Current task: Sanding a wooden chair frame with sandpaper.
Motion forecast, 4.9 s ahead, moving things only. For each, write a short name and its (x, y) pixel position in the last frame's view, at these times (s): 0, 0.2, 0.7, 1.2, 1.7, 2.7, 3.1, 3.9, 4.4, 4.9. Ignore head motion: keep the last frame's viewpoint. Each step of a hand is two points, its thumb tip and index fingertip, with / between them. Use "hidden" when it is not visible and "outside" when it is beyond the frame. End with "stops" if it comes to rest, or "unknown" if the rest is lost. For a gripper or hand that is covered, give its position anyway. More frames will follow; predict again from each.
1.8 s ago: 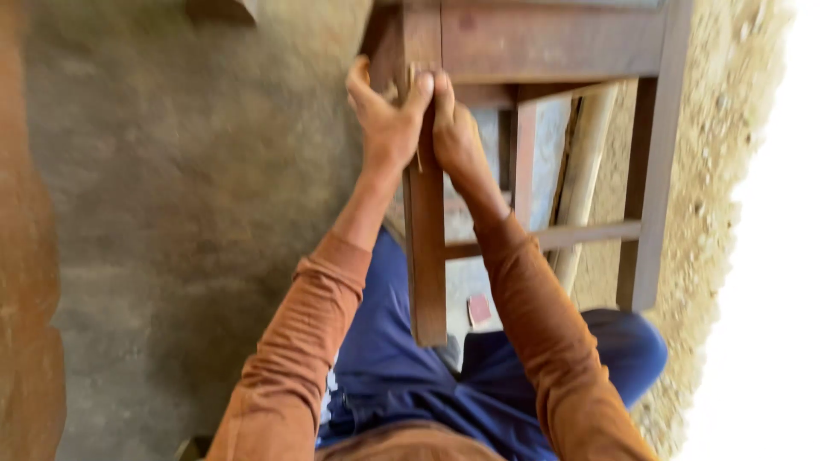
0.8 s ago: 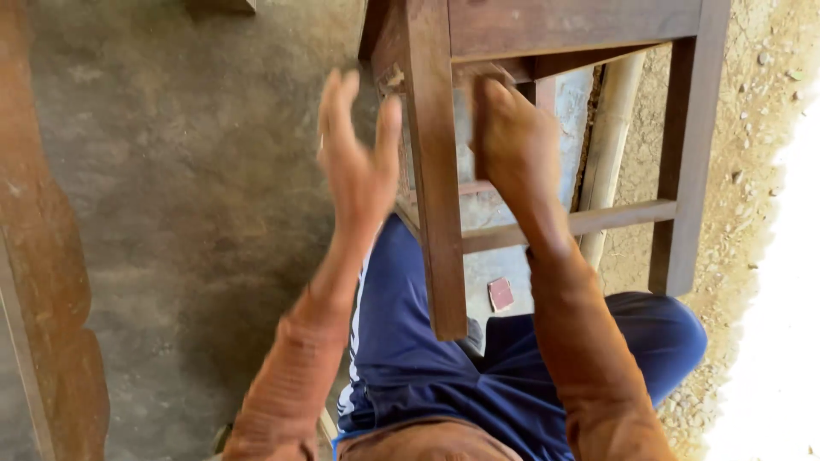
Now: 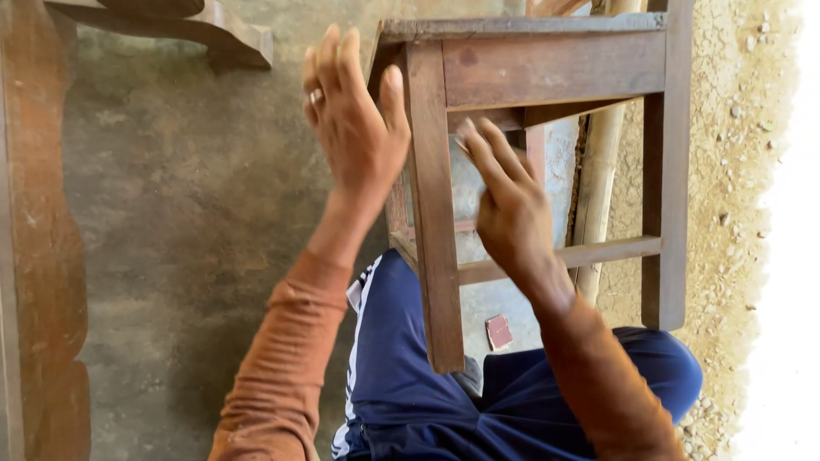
folded maroon sandpaper strip: (464, 146) (427, 96) (423, 137) (416, 110) (411, 63) (424, 53) hidden hidden (438, 68) (433, 105)
left hand: (395, 70)/(354, 32) (401, 11)/outside (401, 9)/(416, 9) (424, 230)/(411, 207) (454, 259)/(414, 222) (459, 262)/(416, 216) (455, 267)/(418, 210) (465, 256)/(419, 218) (456, 262)/(419, 224) (466, 261)/(425, 223)
right hand: (496, 181)/(468, 131) (437, 124)/(426, 86) (438, 173)/(425, 132) (425, 136)/(420, 103) (417, 109)/(402, 70) (419, 110)/(415, 56) (421, 154)/(410, 102) (420, 152)/(416, 112) (419, 115)/(427, 64) (416, 151)/(418, 104)

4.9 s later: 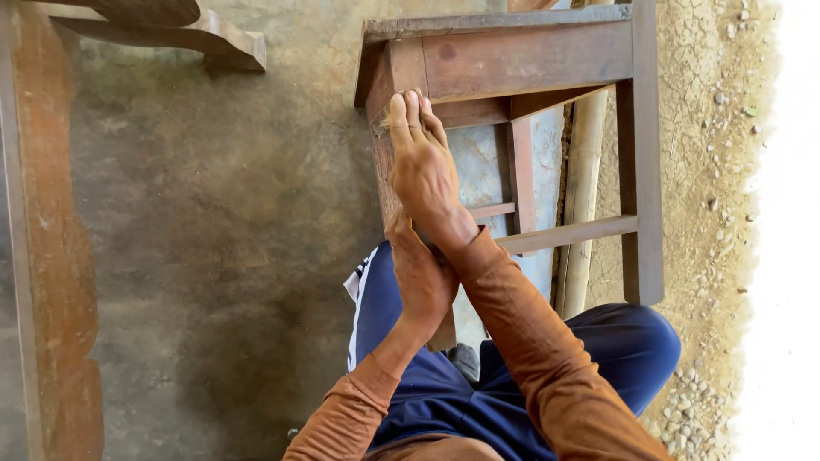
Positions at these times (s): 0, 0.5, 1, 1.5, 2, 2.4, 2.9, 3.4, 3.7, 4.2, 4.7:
wooden chair: (515, 74) (518, 74) (515, 72) (513, 75) (515, 76) (514, 75) (513, 76) (526, 77) (527, 74) (532, 80) (537, 80)
folded maroon sandpaper strip: (415, 97) (406, 52) (402, 51) (397, 50) (393, 49) (393, 56) (405, 124) (411, 112) (414, 105) (423, 70) (417, 60)
right hand: (402, 141)/(401, 97) (396, 98)/(394, 50) (407, 122)/(397, 87) (410, 120)/(388, 91) (398, 94)/(383, 57) (398, 105)/(385, 62) (411, 171)/(390, 127) (412, 146)/(399, 108) (408, 155)/(404, 111) (414, 120)/(407, 77) (423, 112)/(422, 73)

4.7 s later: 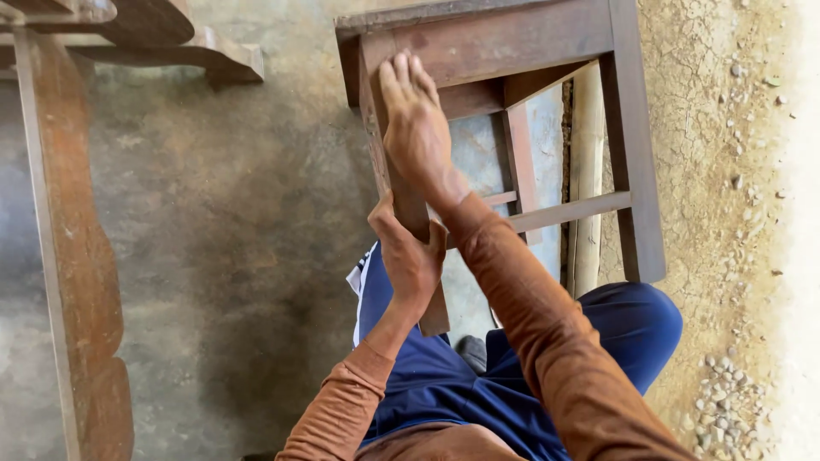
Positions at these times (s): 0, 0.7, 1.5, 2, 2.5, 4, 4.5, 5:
wooden chair: (497, 58) (483, 52) (487, 44) (490, 40) (501, 49) (484, 52) (488, 46) (499, 57)
folded maroon sandpaper strip: (382, 54) (375, 42) (404, 39) (443, 42) (452, 31) hidden hidden (572, 24)
left hand: (435, 226)/(394, 193) (433, 222)/(388, 196) (430, 218)/(385, 189) (428, 220)/(381, 186) (432, 224)/(388, 186) (425, 214)/(382, 178) (428, 211)/(385, 176) (427, 218)/(389, 183)
right hand: (394, 103)/(389, 65) (396, 87)/(364, 54) (382, 129)/(351, 65) (434, 125)/(404, 65) (449, 120)/(420, 48) (457, 99)/(491, 32) (503, 60)/(559, 21) (586, 71)/(579, 14)

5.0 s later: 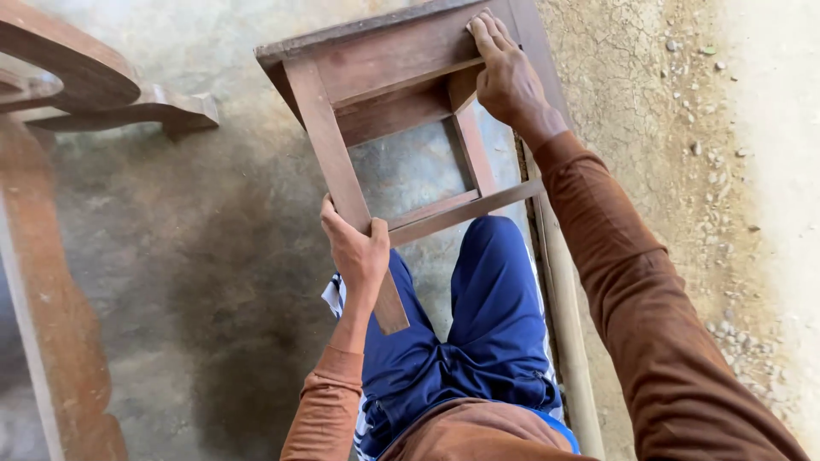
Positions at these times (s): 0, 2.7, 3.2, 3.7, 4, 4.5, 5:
wooden chair: (410, 67) (422, 183) (415, 187) (428, 172) (433, 162) stops
folded maroon sandpaper strip: (477, 28) hidden (442, 182) (389, 197) (395, 207) (389, 189) (366, 191)
left hand: (373, 222)/(331, 195) (340, 207)/(326, 207) (337, 219)/(321, 196) (354, 214)/(329, 185) (357, 211)/(332, 183) (443, 233)/(407, 193) (441, 217)/(387, 185)

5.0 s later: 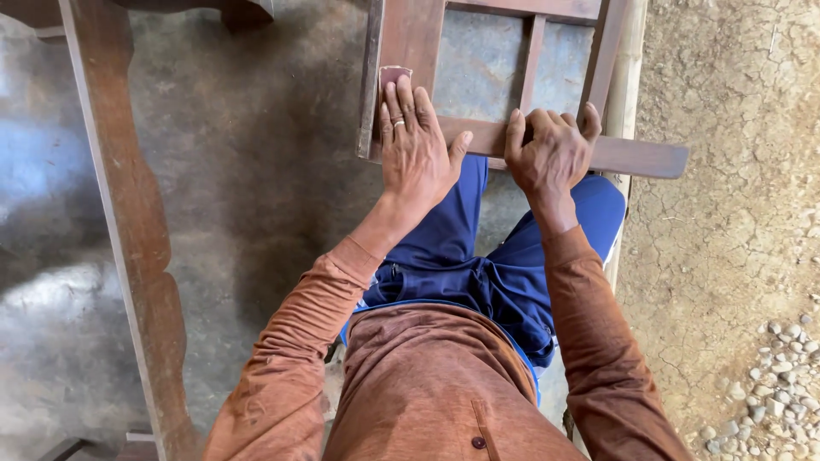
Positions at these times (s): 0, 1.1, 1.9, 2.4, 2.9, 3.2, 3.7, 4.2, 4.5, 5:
wooden chair: (468, 58) (473, 15) (479, 1) (486, 0) outside outside outside outside stops
folded maroon sandpaper strip: (396, 92) hidden (394, 51) (403, 5) outside outside outside outside hidden hidden
left hand: (469, 131)/(416, 85) (491, 36)/outside (476, 103)/(422, 31) outside unknown
right hand: (520, 105)/(530, 138) (511, 104)/(519, 126) (598, 25)/outside (595, 35)/outside (596, 31)/outside (593, 32)/(618, 3) (593, 45)/(618, 15) stops

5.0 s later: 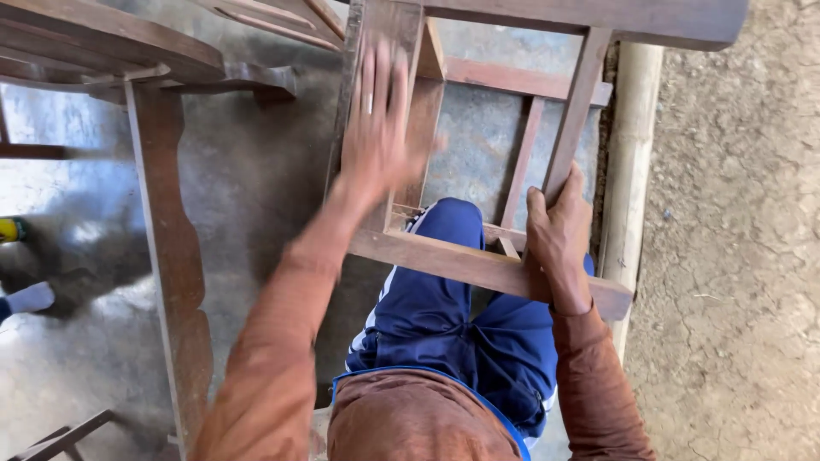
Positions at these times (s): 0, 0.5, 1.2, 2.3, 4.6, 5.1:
left hand: (453, 138)/(403, 57) (450, 115)/(399, 45) (441, 166)/(381, 95) unknown
right hand: (529, 186)/(565, 153) (535, 192)/(560, 157) (540, 194)/(561, 157) (539, 197)/(562, 156) (533, 193)/(552, 168) (536, 194)/(552, 163)

